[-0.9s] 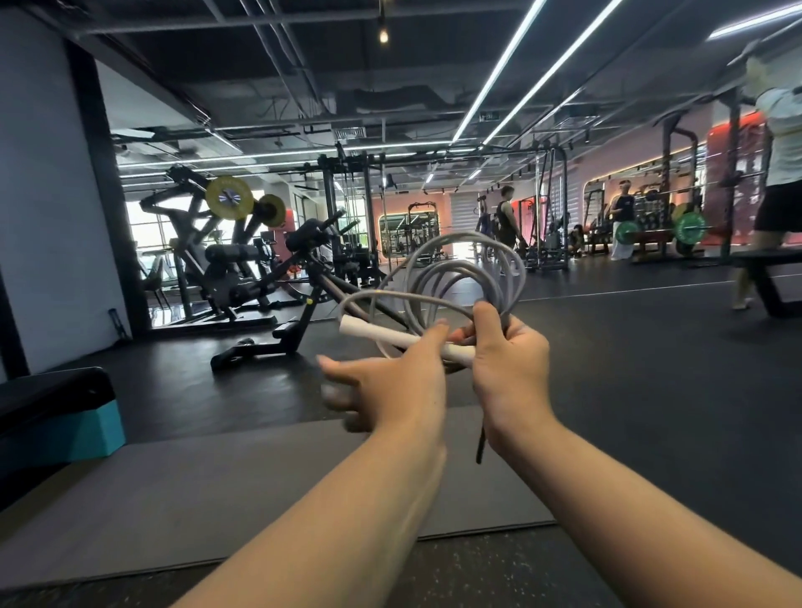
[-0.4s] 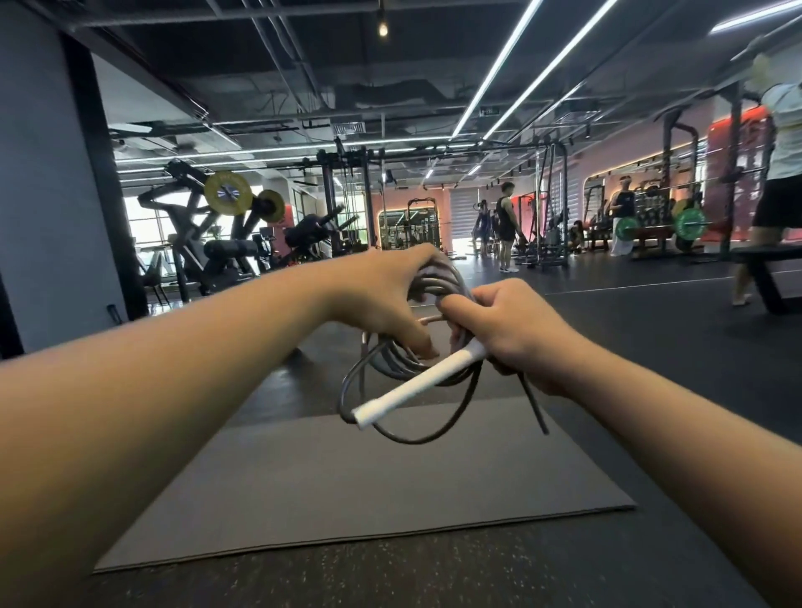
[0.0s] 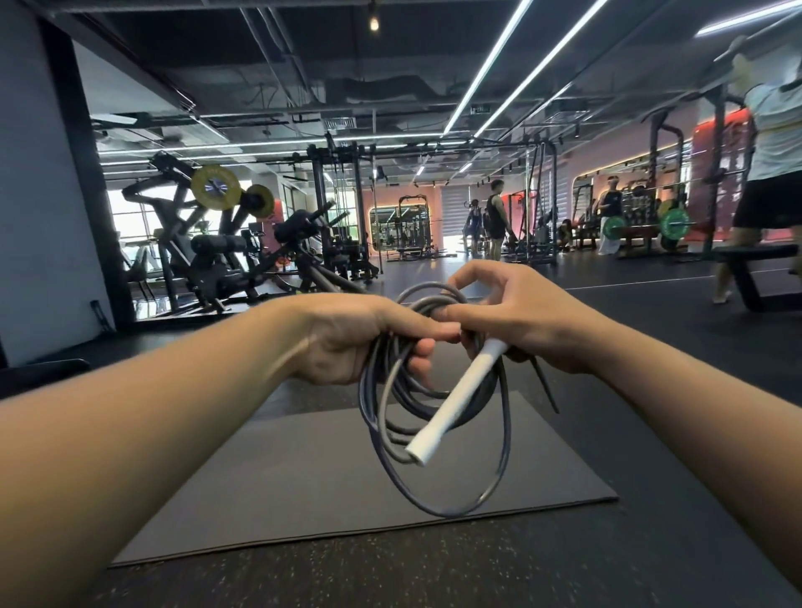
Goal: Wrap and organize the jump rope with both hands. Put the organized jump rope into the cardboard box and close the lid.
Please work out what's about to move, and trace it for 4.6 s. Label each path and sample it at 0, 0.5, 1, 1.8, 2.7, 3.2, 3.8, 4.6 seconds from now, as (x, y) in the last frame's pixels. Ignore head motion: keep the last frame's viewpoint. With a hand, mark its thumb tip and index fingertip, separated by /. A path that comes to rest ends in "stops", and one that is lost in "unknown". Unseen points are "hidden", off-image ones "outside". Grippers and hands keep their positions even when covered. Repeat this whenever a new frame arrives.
gray jump rope with white handle: (432, 374) (445, 411) (424, 398) outside hidden hidden hidden hidden
left hand: (455, 336)/(465, 341) (484, 388)/(465, 386) (436, 351)/(440, 372) outside unknown
right hand: (436, 314)/(448, 305) (421, 279)/(442, 296) (428, 334)/(416, 356) outside unknown

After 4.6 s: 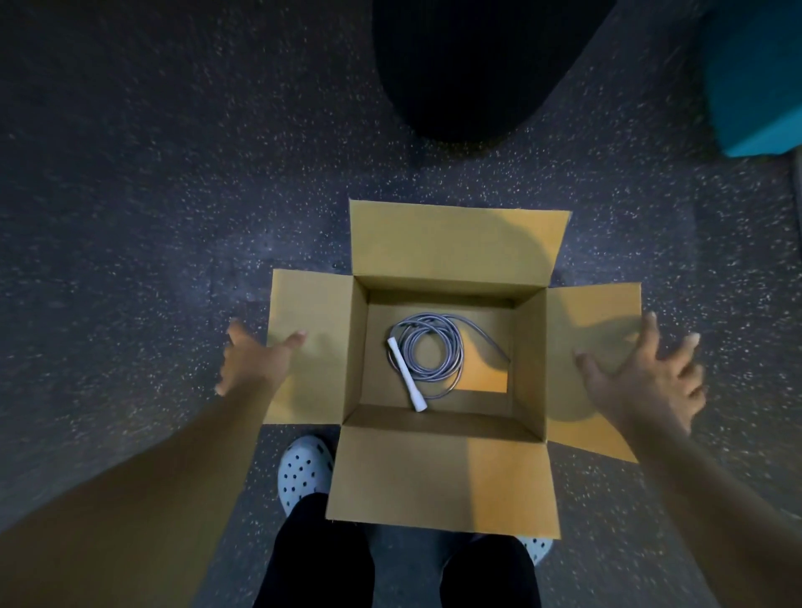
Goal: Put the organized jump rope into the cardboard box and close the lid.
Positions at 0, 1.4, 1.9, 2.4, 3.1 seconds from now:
left hand: (307, 331)/(243, 322) (457, 512)/(466, 402) (440, 418)/(449, 348) (424, 361)/(440, 334) (431, 356)/(435, 327)
right hand: (578, 353)/(653, 323) (483, 306)/(484, 261) (455, 306)/(470, 272) (466, 371)/(459, 330) (468, 370)/(459, 338)

